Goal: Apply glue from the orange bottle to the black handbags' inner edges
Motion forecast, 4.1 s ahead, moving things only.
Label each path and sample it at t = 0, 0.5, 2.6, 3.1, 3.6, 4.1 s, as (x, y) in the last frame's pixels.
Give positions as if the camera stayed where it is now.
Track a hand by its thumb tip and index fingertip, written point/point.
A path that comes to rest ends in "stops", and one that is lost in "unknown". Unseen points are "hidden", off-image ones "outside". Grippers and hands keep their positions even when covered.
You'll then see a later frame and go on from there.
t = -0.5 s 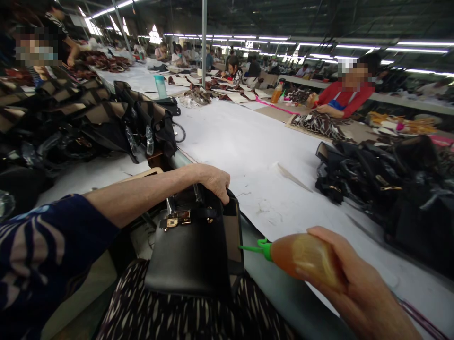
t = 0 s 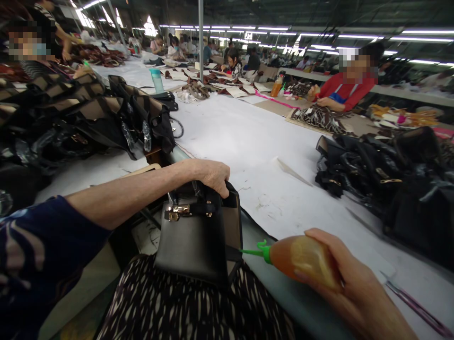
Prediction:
black handbag with gold clasp: (199, 236) (215, 205) (231, 168) (231, 179) (228, 187) (228, 188)
orange glue bottle with green nozzle: (301, 261) (308, 239) (298, 195) (297, 199) (295, 204) (299, 206)
left hand: (223, 195)/(218, 192) (235, 175)/(229, 167) (265, 190)/(254, 184) (257, 200)/(243, 196) (245, 207)/(239, 207) (241, 208)/(236, 207)
right hand: (301, 264)/(303, 241) (312, 238)/(315, 223) (301, 194)/(306, 189) (300, 199)/(304, 193) (297, 204)/(302, 199) (302, 205)/(304, 204)

